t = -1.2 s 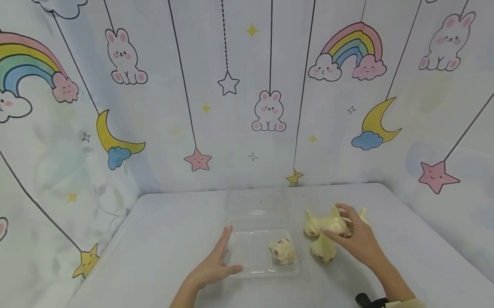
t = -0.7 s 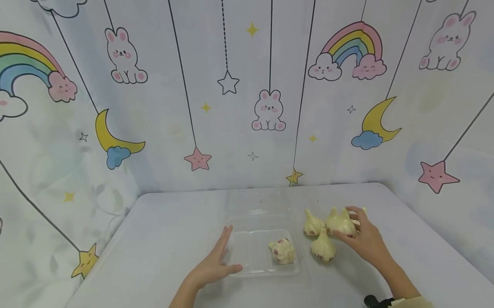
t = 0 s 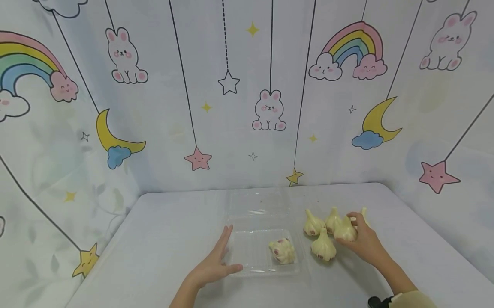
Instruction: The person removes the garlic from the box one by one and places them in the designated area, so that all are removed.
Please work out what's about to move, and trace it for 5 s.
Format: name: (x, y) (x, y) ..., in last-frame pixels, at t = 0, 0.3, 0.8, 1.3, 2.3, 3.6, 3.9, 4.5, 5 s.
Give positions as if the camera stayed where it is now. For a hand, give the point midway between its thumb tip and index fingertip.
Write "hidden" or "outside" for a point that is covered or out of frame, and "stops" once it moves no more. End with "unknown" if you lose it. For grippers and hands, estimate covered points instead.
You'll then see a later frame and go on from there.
pale yellow garlic bulb: (345, 231) (343, 235) (341, 238) (343, 248) stops
right hand: (344, 229) (342, 233) (341, 235) (344, 231) (332, 222) (286, 223) (279, 227) (273, 237) (273, 244)

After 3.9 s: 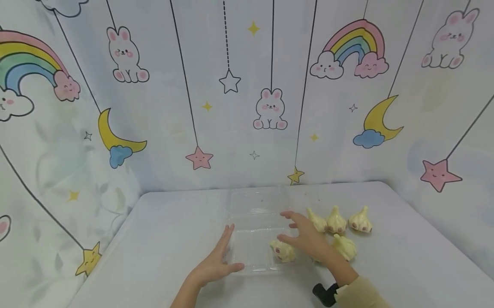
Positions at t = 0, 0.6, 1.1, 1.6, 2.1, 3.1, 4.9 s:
garlic bulb with purple spots: (283, 250) (283, 250) (279, 248) (276, 244) (276, 235) (301, 224) (360, 224)
right hand: (281, 226) (274, 235) (274, 243) (273, 245) (272, 236) (296, 221) (359, 220)

